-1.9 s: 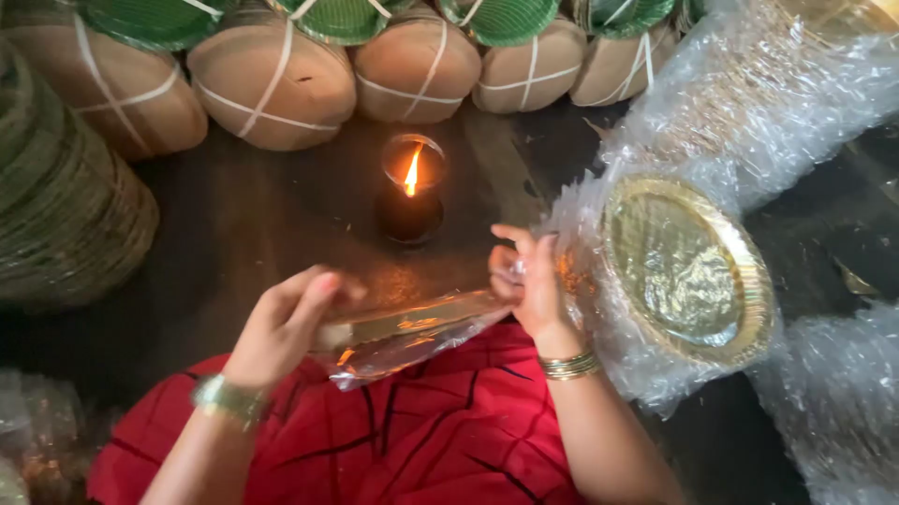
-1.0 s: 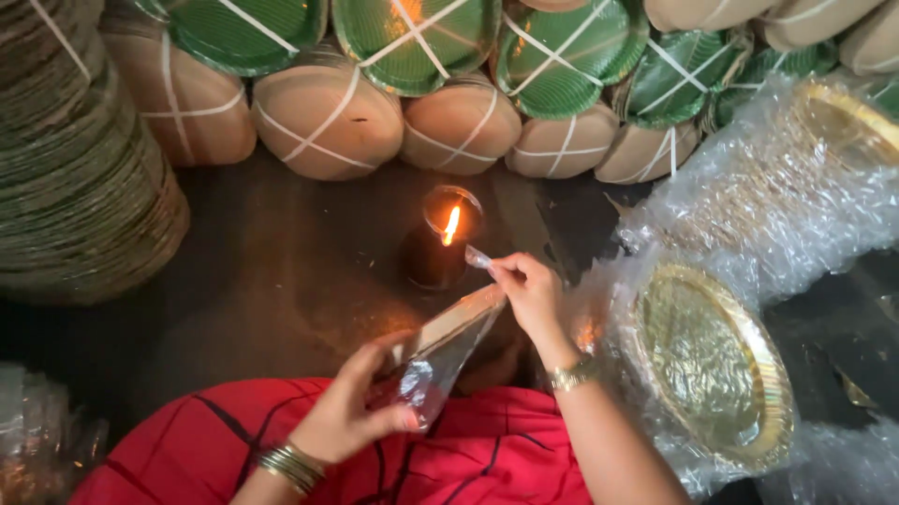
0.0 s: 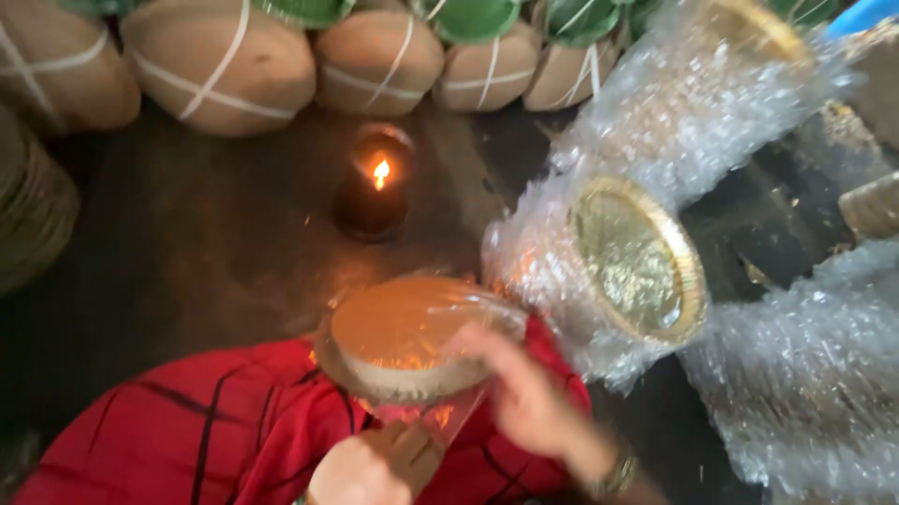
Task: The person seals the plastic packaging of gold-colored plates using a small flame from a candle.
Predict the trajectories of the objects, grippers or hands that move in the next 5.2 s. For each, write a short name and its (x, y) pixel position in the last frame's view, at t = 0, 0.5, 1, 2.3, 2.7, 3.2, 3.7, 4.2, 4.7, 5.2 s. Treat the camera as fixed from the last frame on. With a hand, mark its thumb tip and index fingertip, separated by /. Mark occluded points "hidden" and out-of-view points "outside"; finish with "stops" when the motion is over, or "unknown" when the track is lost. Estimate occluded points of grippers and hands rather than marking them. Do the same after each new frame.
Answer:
plastic-wrapped pack of gold plates: (414, 344) (393, 280) (382, 247) outside outside outside hidden hidden hidden hidden
plastic-wrapped pack of gold plates: (636, 260) (636, 260) (636, 260) hidden hidden hidden (650, 246) (445, 380) (374, 287) (376, 300)
left hand: (416, 469)/(430, 439) (379, 294)/(365, 263) (339, 285)/(342, 250) outside outside outside (271, 428)/(286, 397) (338, 375)/(341, 350) (289, 304)/(288, 272) (247, 294)/(246, 284)
right hand: (500, 392)/(467, 332) (433, 229)/(434, 227) (417, 170)/(421, 171) (484, 311)/(496, 290) (493, 312)/(501, 295) unknown

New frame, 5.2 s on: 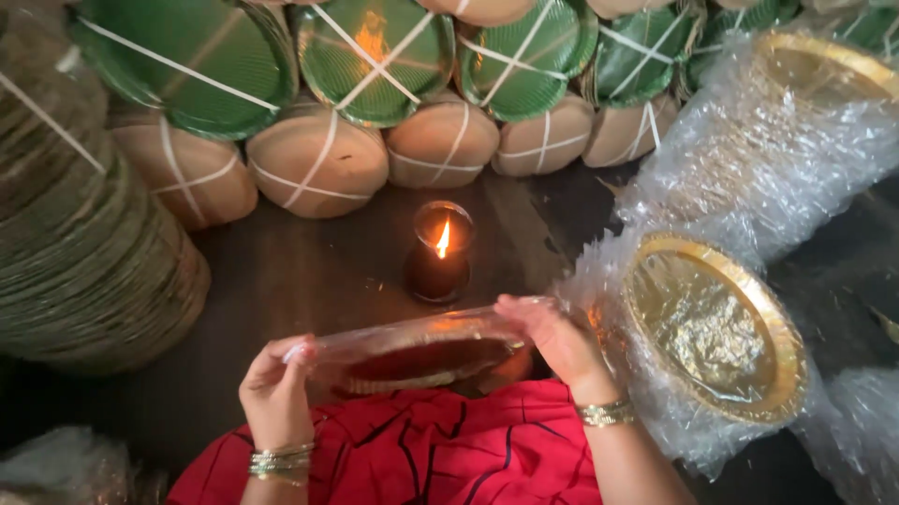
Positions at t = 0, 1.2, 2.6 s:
plastic-wrapped pack of gold plates: (421, 358) (453, 351) (464, 413)
left hand: (313, 350)/(312, 341) (423, 346)/(417, 321) (479, 468)/(477, 456)
right hand: (531, 312)/(504, 307) (506, 283)/(504, 282) (500, 471)/(500, 436)

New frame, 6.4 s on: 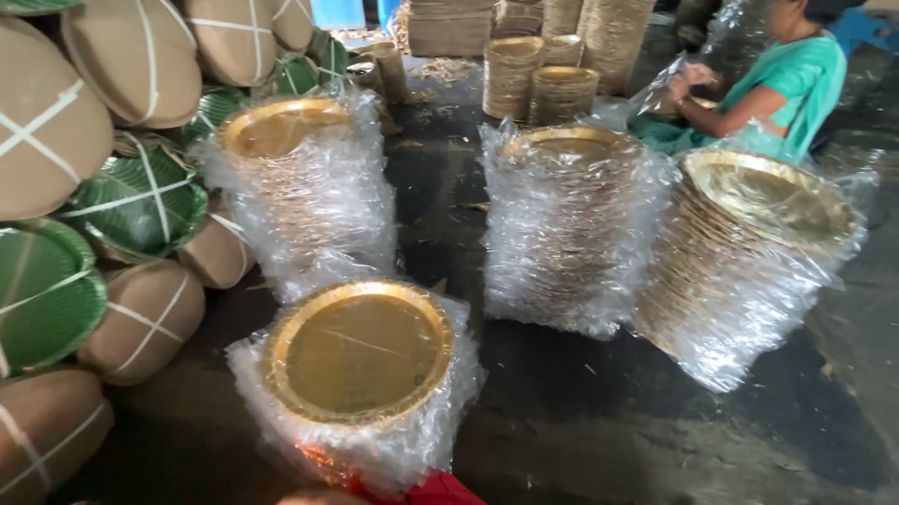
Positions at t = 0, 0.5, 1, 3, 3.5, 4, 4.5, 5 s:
plastic-wrapped pack of gold plates: (357, 351) (357, 351) hidden (384, 357) (321, 446) outside outside outside

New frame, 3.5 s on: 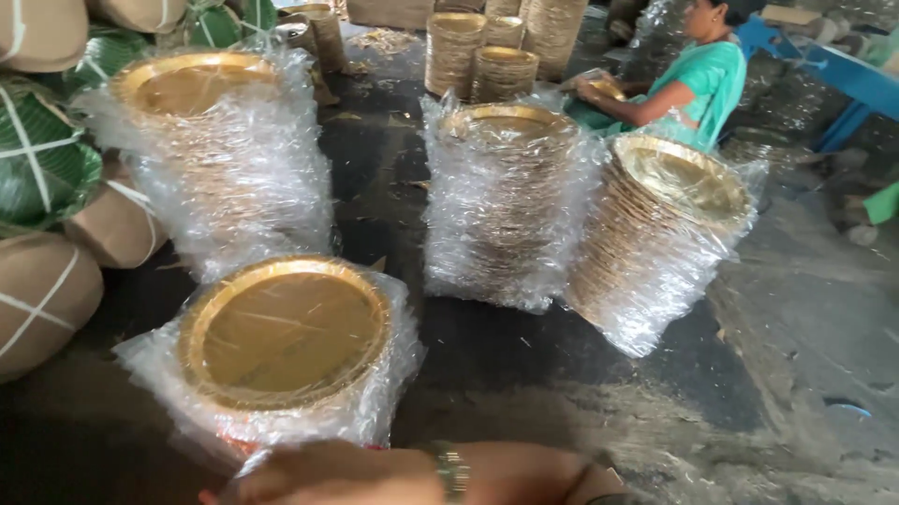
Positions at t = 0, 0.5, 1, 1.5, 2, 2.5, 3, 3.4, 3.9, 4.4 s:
plastic-wrapped pack of gold plates: (211, 431) outside outside outside outside outside outside outside outside outside
right hand: outside outside (102, 439)/(72, 458) (133, 467)/(96, 496) (114, 485)/outside outside outside (217, 499)/outside outside outside

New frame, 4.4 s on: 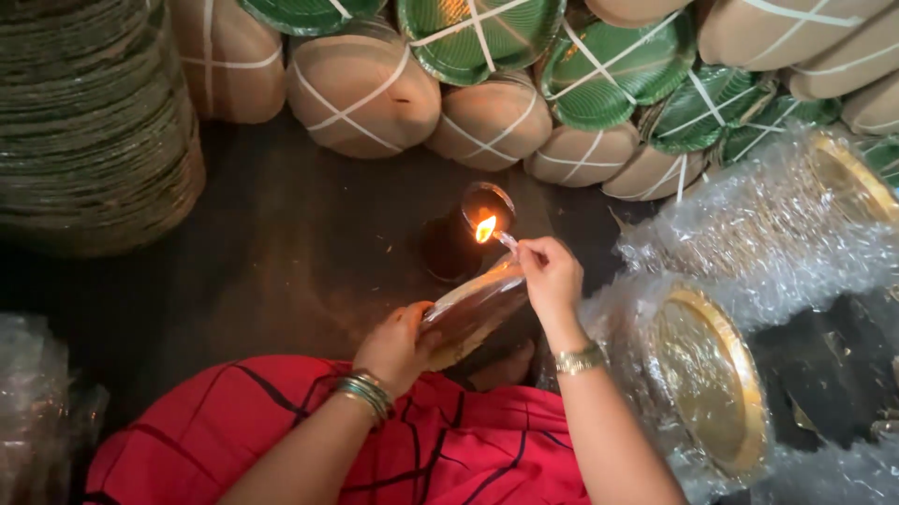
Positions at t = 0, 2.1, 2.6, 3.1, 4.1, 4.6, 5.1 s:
plastic-wrapped pack of gold plates: (707, 379) (699, 385) outside (449, 357) (485, 415) (503, 368) (455, 327)
left hand: (439, 334)/(432, 305) outside/(227, 485) (399, 449)/(416, 451) (368, 347)/(376, 324) (499, 362)/(504, 341) (521, 333)/(504, 334) (433, 399)/(434, 316)
right hand: (525, 243)/(525, 243) (652, 402)/(654, 383) outside (543, 355)/(530, 340) (608, 337)/(552, 316) (542, 347)/(537, 344) (502, 259)/(507, 260)

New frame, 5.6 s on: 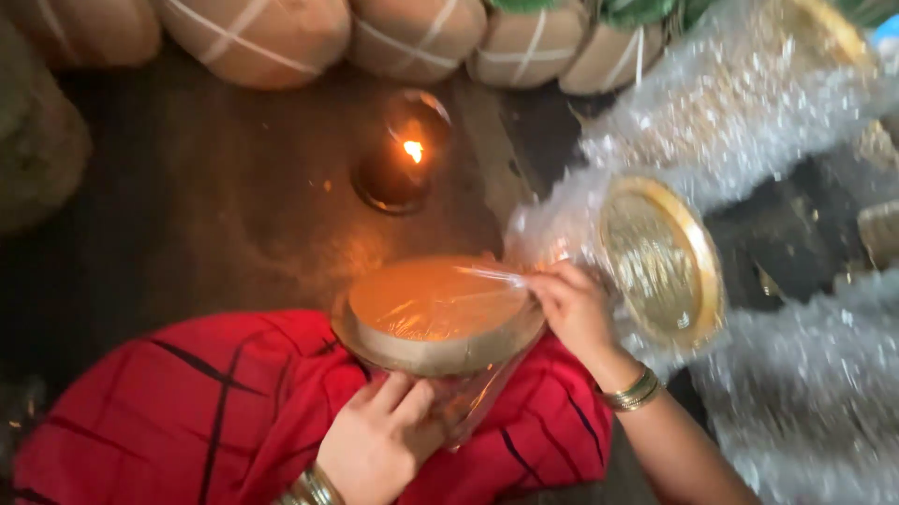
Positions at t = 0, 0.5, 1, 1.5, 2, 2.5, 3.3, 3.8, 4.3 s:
plastic-wrapped pack of gold plates: (438, 316) (445, 322) (397, 228) (431, 290) (379, 308) outside outside outside outside
left hand: (430, 440)/(444, 409) (451, 402)/(450, 388) (370, 268)/(358, 235) (419, 337)/(443, 304) (128, 499)/(55, 453) outside outside outside outside
right hand: (537, 283)/(528, 277) (462, 420)/(471, 341) (447, 156)/(451, 158) (536, 263)/(534, 259) (579, 309)/(597, 280) (519, 299)/(531, 281) (518, 311)/(525, 294) (556, 266)/(549, 254) (615, 287)/(619, 262)

